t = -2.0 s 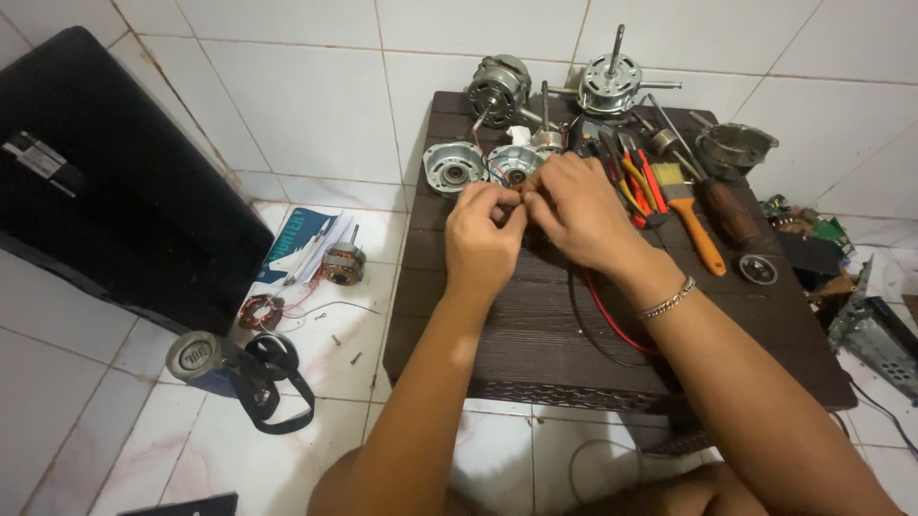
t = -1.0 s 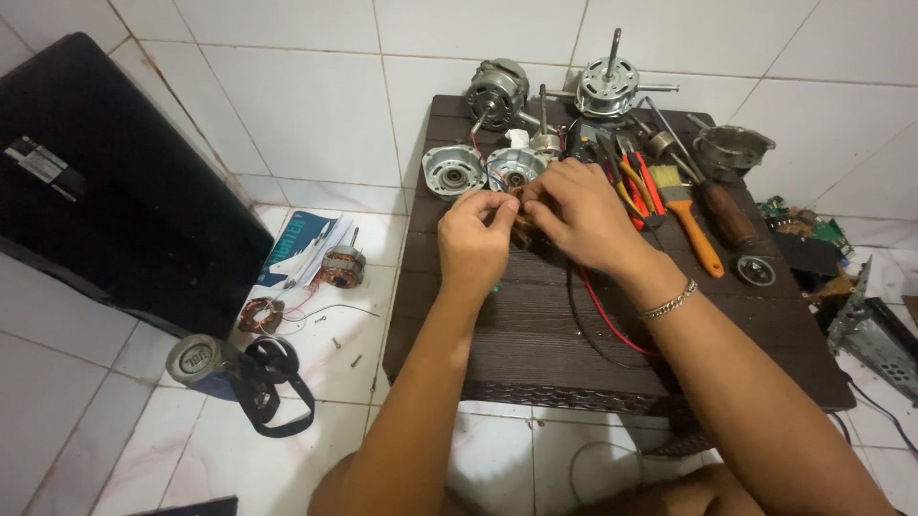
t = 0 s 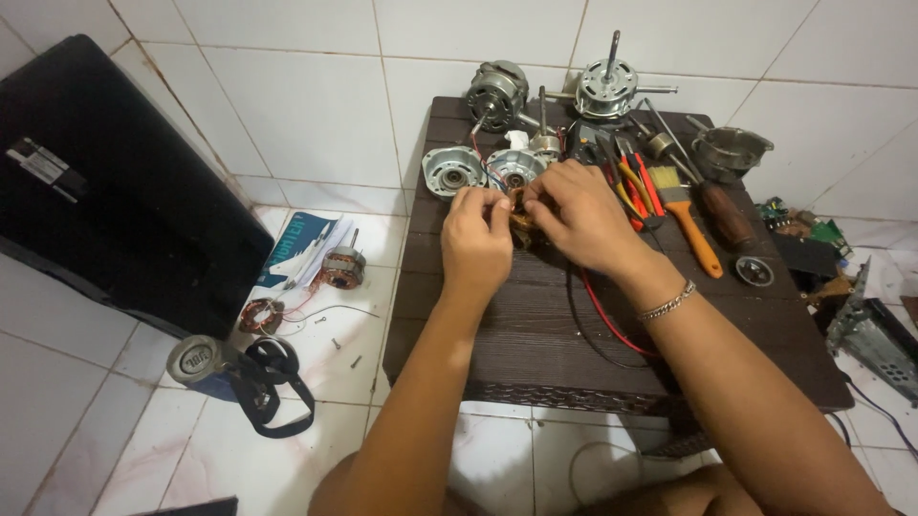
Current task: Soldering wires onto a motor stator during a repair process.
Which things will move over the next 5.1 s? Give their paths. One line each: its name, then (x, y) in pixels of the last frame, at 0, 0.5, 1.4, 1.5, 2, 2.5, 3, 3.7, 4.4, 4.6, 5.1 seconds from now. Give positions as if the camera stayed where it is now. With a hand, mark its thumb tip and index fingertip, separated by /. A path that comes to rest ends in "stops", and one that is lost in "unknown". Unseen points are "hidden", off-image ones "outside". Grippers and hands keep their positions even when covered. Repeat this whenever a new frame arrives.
left hand: (503, 203)/(501, 208) (500, 202)/(497, 206) (511, 214)/(510, 212) (513, 214)/(511, 212) (513, 211)/(509, 212) (518, 211)/(512, 213) (517, 211)/(511, 211) (526, 221)/(517, 207) (521, 213)/(516, 210) stops

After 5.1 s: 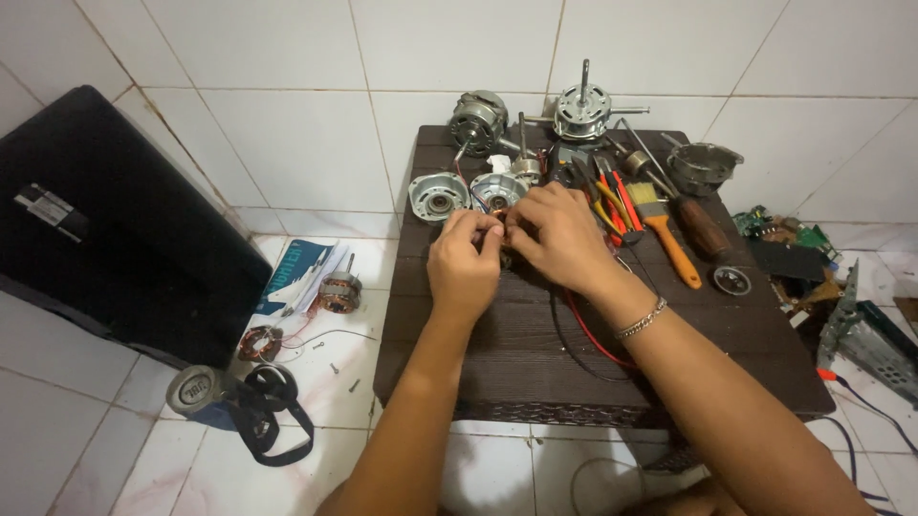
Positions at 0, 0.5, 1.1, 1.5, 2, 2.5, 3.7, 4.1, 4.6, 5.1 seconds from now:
left hand: (498, 231)/(498, 231) (493, 229)/(489, 229) (476, 215)/(482, 218) (496, 236)/(493, 226) stops
right hand: (509, 232)/(517, 229) (513, 231)/(517, 228) (505, 227)/(512, 223) (500, 223)/(515, 224) (502, 230)/(505, 225) (507, 224)/(517, 224) (673, 177)/(665, 126) (590, 175)/(610, 124) (568, 179)/(581, 120) (585, 202)/(592, 177)

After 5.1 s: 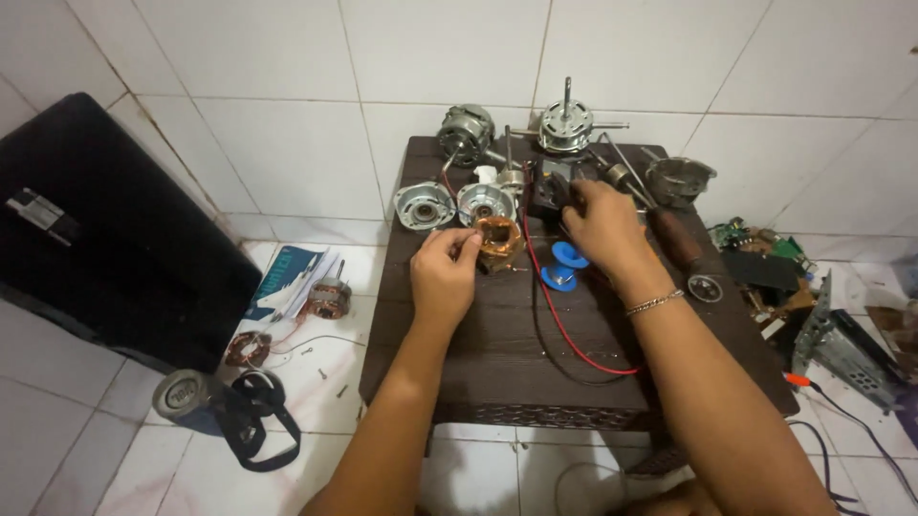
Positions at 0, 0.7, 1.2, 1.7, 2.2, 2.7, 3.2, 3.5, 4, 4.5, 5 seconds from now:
copper-wound motor stator: (496, 241) (494, 238) (493, 237) (491, 239) (493, 238) (493, 237) (478, 231) stops
yellow-handled pliers: (581, 205) (525, 222) (517, 221) (510, 227) (507, 232) (504, 230) (634, 78) (554, 146) (512, 217) (502, 224) (500, 232)
left hand: (478, 238)/(474, 236) (476, 234)/(472, 232) (474, 232)/(472, 232) (474, 232)/(471, 231) (473, 233)/(472, 231) (474, 234)/(471, 235) (461, 241)/(461, 249) (467, 236)/(461, 241) stops
right hand: (563, 210)/(570, 186) (518, 231)/(542, 228) (523, 231)/(544, 231) (515, 239)/(531, 237) (504, 247)/(527, 245) (504, 239)/(528, 243) (637, 90)/(651, 134) (558, 166)/(585, 190) (523, 230)/(547, 233) (516, 237)/(532, 241) (512, 245)/(538, 249)

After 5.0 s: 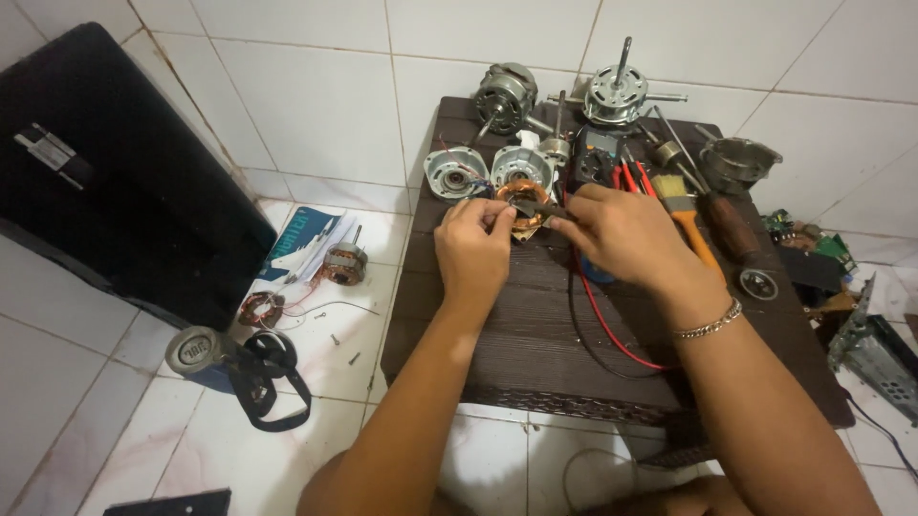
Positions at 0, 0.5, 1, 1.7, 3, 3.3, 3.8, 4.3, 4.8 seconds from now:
yellow-handled pliers: (544, 209) (542, 212) (539, 213) (539, 215) (539, 217) (539, 215) (540, 215) (541, 203) (734, 44)
right hand: (556, 225)/(584, 231) (554, 227)/(576, 232) (548, 226)/(568, 227) (550, 229)/(568, 229) (553, 230)/(569, 230) (552, 230)/(568, 230) (554, 229)/(566, 225) (545, 216)/(569, 221) (737, 61)/(742, 118)

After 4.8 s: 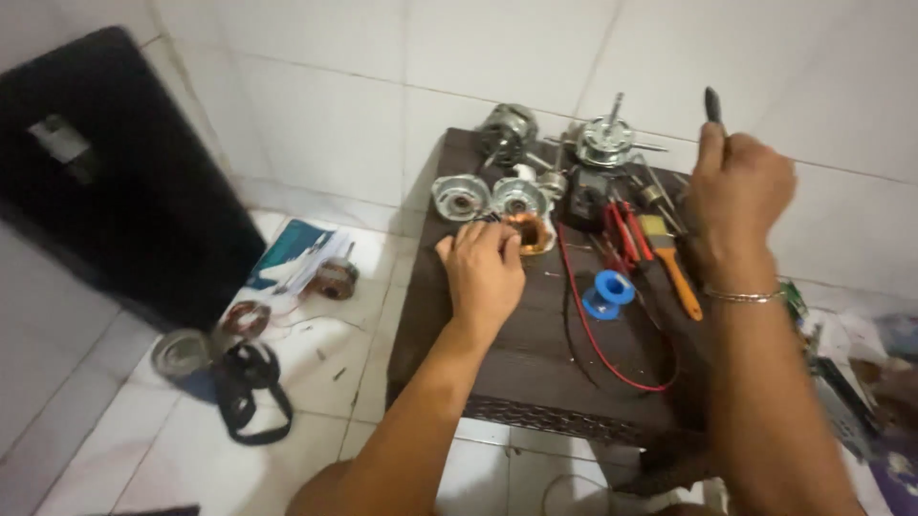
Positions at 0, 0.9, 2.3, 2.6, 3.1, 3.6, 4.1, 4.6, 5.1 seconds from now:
copper-wound motor stator: (526, 234) (527, 243) (525, 251) (529, 254) (529, 248) (533, 248) (529, 246) (507, 253) (528, 260)
yellow-handled pliers: (713, 112) (603, 207) (625, 241) stops
orange-handled soldering iron: (810, 422) (810, 422) (810, 422) (810, 422) (810, 422) (810, 422) (810, 422) (797, 400) (767, 424)
left hand: (513, 241)/(512, 245) (512, 245)/(509, 244) (514, 245)/(511, 245) (512, 245)/(510, 246) (511, 241)/(509, 243) (515, 241)/(512, 241) (511, 238)/(507, 236) (484, 242)/(483, 241) (506, 246)/(499, 239)
right hand: (715, 126)/(719, 173) (606, 222)/(622, 226) (530, 234)/(541, 239) (534, 230)/(543, 235) (544, 232)/(531, 219) (643, 183)/(632, 175) outside (805, 383)/(807, 380) (768, 403)/(766, 417)

